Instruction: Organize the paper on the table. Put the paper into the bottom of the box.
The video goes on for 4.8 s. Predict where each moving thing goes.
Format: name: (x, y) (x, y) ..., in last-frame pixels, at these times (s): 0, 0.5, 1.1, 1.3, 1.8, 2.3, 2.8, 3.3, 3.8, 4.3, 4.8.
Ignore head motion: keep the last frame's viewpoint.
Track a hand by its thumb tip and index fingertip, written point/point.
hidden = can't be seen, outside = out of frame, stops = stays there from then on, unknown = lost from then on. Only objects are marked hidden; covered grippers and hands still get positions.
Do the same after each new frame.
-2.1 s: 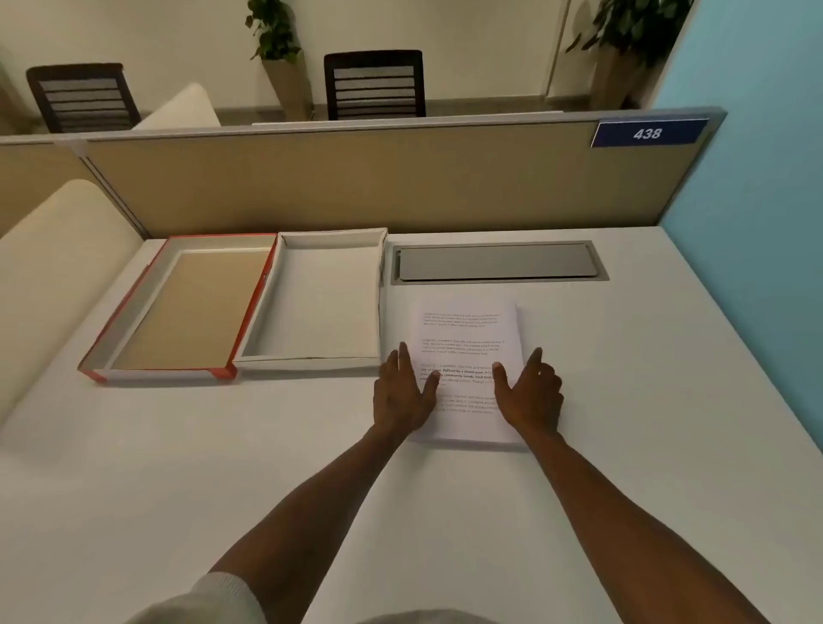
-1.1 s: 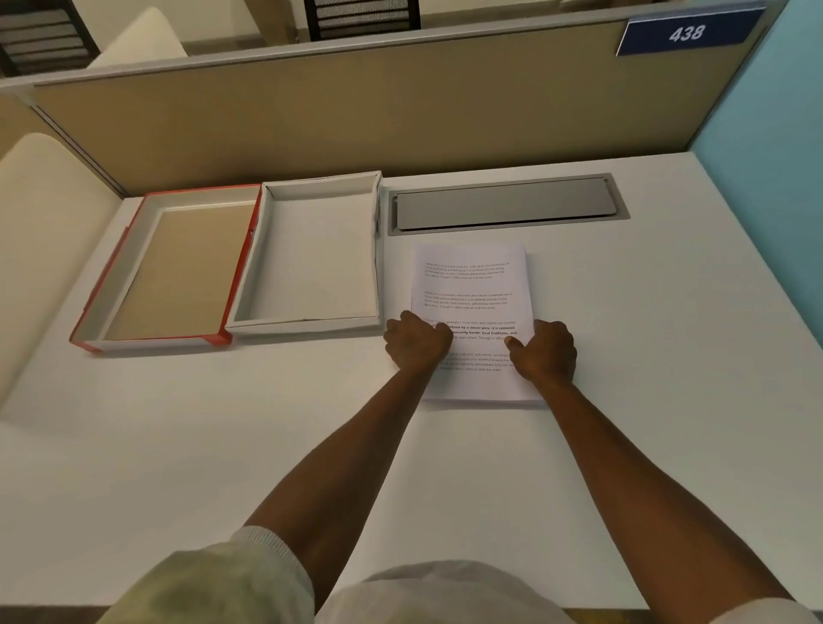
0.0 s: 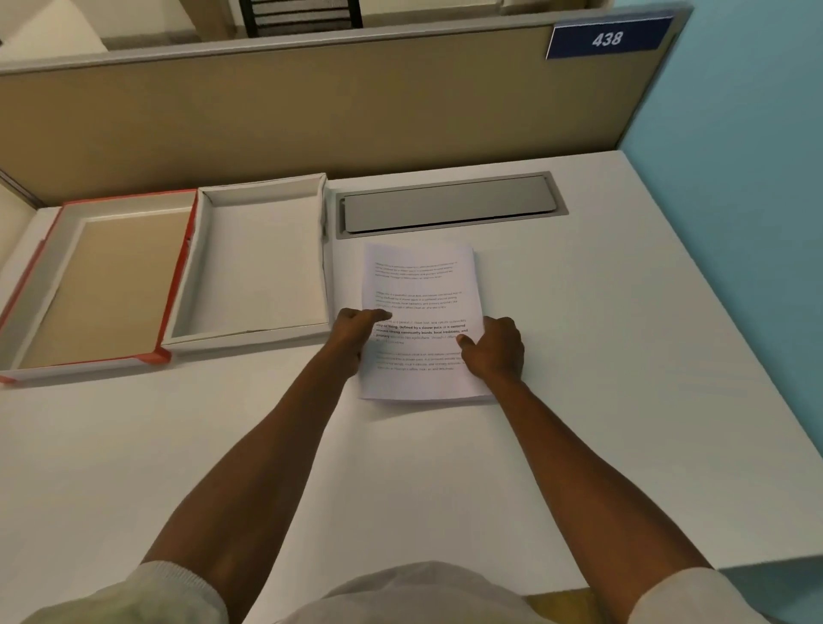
stack of printed white paper: (423, 322) (423, 321) (425, 313) (426, 304) (424, 296) (423, 299) (421, 305) (403, 298) (234, 223) (249, 244) (255, 250)
left hand: (390, 314)/(377, 314) (396, 298)/(385, 308) (388, 302)/(380, 299) (385, 302)/(379, 294) (378, 306)/(358, 282) (376, 306)/(362, 285) (373, 317)/(356, 293) (344, 332)/(338, 294) (169, 242)/(155, 217) (200, 260)/(199, 238) (217, 260)/(209, 243)
right hand: (459, 336)/(481, 330) (457, 336)/(481, 330) (459, 306)/(474, 316) (462, 279)/(461, 283) (465, 296)/(478, 270) (459, 304)/(476, 283) (451, 321)/(471, 299) (437, 328)/(454, 302) (279, 230)/(293, 225) (279, 239)/(294, 241) (281, 249)/(301, 249)

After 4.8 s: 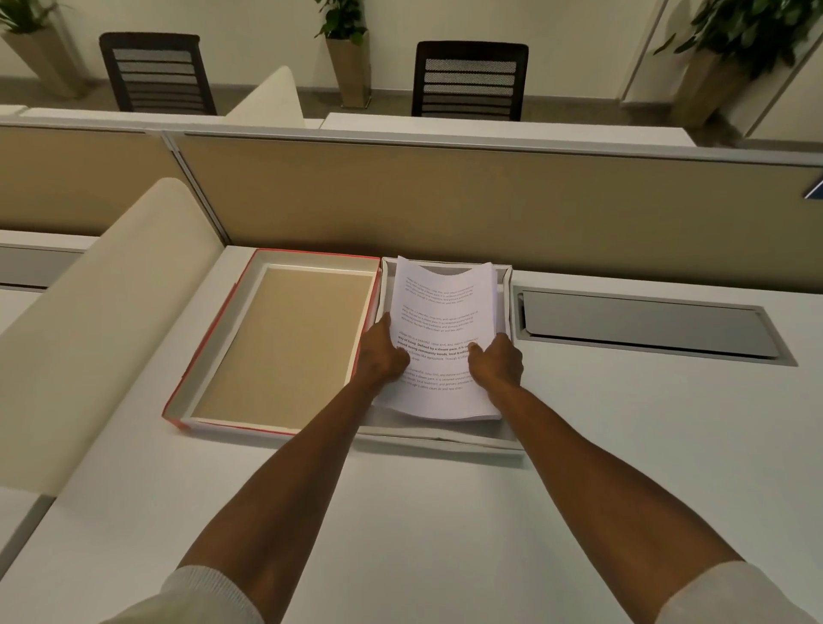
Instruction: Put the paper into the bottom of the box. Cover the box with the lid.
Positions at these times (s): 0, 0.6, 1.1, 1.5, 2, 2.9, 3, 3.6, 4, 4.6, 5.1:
stack of printed white paper: (441, 338) (440, 346) (436, 355) stops
orange-edged box lid: (283, 344) (283, 344) (283, 344) (283, 344) (283, 344) (283, 344) (283, 344) (280, 345) (266, 318) (307, 315) (365, 298)
left hand: (411, 347)/(403, 325) (413, 363)/(401, 314) (414, 369)/(406, 332) (420, 375)/(413, 341) (429, 389)/(415, 350) (239, 412)/(198, 392) (219, 411)/(167, 403) (201, 397)/(165, 388) (206, 380)/(153, 358) (251, 375)/(236, 346) (304, 383)/(324, 403)
right hand: (473, 346)/(489, 347) (463, 361)/(494, 341) (462, 362)/(491, 332) (449, 381)/(463, 363) (433, 400)/(450, 372) (335, 458)/(329, 418) (335, 459)/(328, 418) (331, 458)/(333, 417) (253, 338)/(272, 332) (263, 276)/(262, 288) (374, 275)/(368, 276)

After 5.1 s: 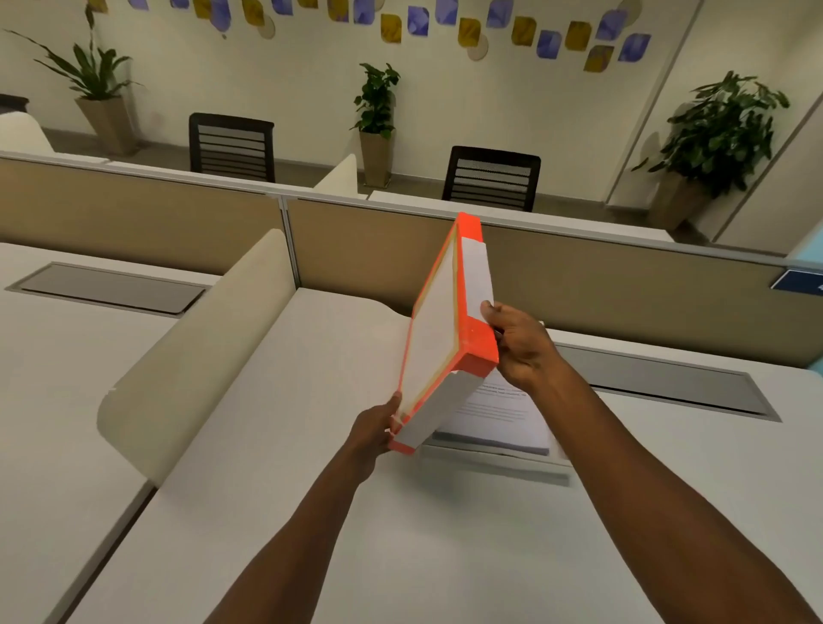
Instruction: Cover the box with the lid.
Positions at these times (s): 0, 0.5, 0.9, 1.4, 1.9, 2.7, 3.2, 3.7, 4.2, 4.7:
orange-edged box lid: (441, 332) (476, 348) (499, 357) (499, 365) (498, 373) (493, 378) (490, 383) (485, 390) (490, 384) (492, 381)
left hand: (402, 392)/(408, 414) (436, 400)/(416, 391) (466, 402)/(440, 382) (475, 412)/(445, 388) (457, 413)/(432, 394) (479, 416)/(458, 375) (481, 392)/(458, 356) (476, 367)/(451, 336) (478, 400)/(450, 367) (478, 419)/(453, 385)
right hand: (481, 307)/(472, 308) (567, 347)/(555, 365) (575, 386)/(580, 377) (573, 408)/(578, 392) (569, 424)/(580, 407) (528, 423)/(548, 393) (523, 393)/(542, 371) (516, 365)/(536, 347) (528, 413)/(553, 391) (533, 431)/(557, 407)

